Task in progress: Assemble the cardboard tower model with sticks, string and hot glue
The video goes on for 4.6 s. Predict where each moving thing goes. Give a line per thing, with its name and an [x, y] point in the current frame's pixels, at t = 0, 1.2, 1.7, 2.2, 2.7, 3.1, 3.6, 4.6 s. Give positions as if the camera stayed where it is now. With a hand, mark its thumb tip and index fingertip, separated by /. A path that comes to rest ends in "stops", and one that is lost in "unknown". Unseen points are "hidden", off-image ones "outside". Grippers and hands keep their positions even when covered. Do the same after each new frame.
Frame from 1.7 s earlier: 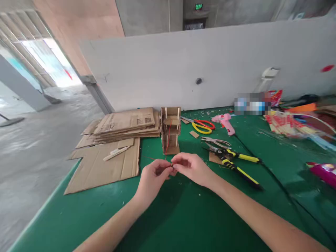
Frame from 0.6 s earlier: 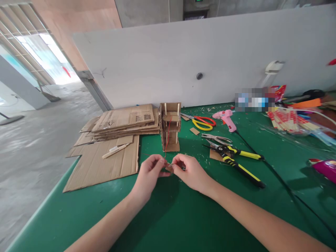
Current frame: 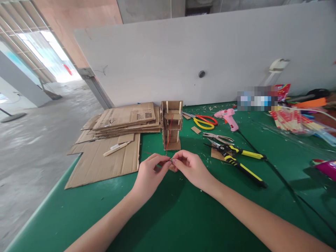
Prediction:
short red string: [164, 161] [158, 156] stops
left hand: [169, 162]/[171, 162] [168, 165]/[173, 168] [167, 168]/[172, 172] [167, 166]/[170, 173] [166, 169]/[164, 173] [156, 162]/[162, 156] [164, 134]/[157, 118] [167, 134]/[164, 127]
right hand: [171, 160]/[173, 161] [175, 165]/[171, 166] [175, 166]/[173, 170] [174, 168]/[175, 170] [182, 155]/[180, 158] [183, 155]/[182, 159] [174, 144]/[172, 145] [174, 146]/[171, 144]

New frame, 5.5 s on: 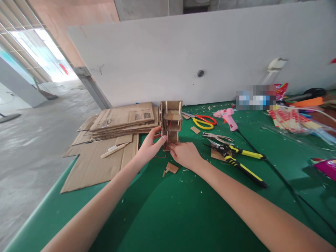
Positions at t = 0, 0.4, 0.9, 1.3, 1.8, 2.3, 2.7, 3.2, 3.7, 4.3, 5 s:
right hand: [172, 149]/[169, 148] [172, 150]/[168, 149] [172, 149]/[170, 145] [173, 147]/[172, 144] [172, 145]/[171, 143] [173, 147]/[172, 145] [174, 152]/[172, 153] [174, 152]/[171, 152] [173, 150]/[171, 147] [174, 149]/[172, 145] [184, 140]/[182, 140]

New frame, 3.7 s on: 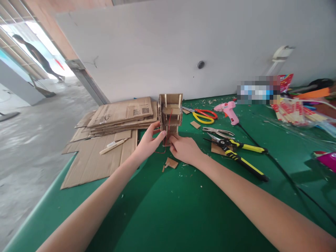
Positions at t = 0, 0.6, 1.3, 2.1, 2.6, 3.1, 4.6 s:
left hand: [166, 131]/[164, 125] [166, 131]/[164, 124] [161, 125]/[163, 129] [171, 145]/[173, 146] [170, 146]/[173, 146] [172, 148]/[174, 144] [168, 170]/[169, 164]
right hand: [172, 145]/[170, 142] [173, 144]/[171, 141] [183, 134]/[181, 135] [179, 140]/[179, 142] [179, 141]/[178, 142] [179, 140]/[178, 141] [176, 157]/[177, 156]

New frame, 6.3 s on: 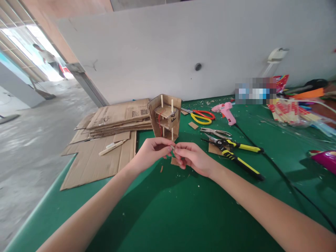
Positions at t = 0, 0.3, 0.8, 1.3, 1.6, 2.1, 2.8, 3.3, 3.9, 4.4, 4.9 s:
left hand: [174, 148]/[175, 148] [174, 148]/[176, 149] [175, 149]/[175, 148] [174, 149]/[175, 150] [172, 150]/[173, 151] [172, 152]/[172, 153] [173, 151]/[176, 151] [172, 149]/[174, 150] [173, 149]/[174, 150] [166, 145]/[167, 146] [167, 139]/[168, 141]
right hand: [173, 150]/[178, 157] [174, 150]/[178, 156] [172, 148]/[177, 158] [175, 151]/[173, 155] [175, 152]/[173, 156] [175, 153]/[174, 157] [177, 151]/[174, 154] [176, 152]/[175, 156] [176, 150]/[176, 154] [180, 152]/[179, 156] [180, 156]/[178, 160]

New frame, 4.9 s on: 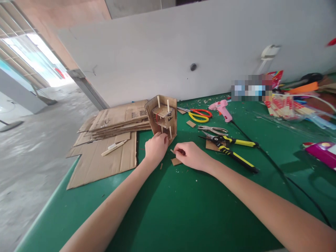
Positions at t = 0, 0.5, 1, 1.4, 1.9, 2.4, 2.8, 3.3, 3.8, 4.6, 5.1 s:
left hand: [165, 137]/[167, 139] [167, 138]/[171, 139] [167, 142]/[172, 142] [166, 142]/[170, 141] [167, 144]/[169, 145] [168, 144]/[169, 146] [169, 143]/[171, 143] [170, 144]/[170, 144] [171, 144]/[169, 146] [170, 145]/[171, 140] [171, 146]/[171, 141]
right hand: [177, 153]/[176, 157] [177, 154]/[176, 158] [176, 154]/[176, 158] [179, 150]/[180, 155] [176, 142]/[170, 136] [177, 141]/[171, 141] [177, 141]/[171, 137] [176, 143]/[173, 144] stops

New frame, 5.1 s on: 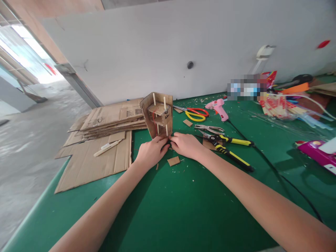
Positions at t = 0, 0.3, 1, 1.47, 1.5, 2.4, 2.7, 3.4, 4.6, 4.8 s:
right hand: [172, 142]/[171, 142] [173, 142]/[170, 142] [173, 141]/[170, 140] [173, 141]/[170, 140] [173, 142]/[170, 140] [172, 141]/[168, 132] [171, 141]/[168, 136] [171, 139]/[168, 138] [172, 139]/[171, 141] [172, 140]/[170, 142]

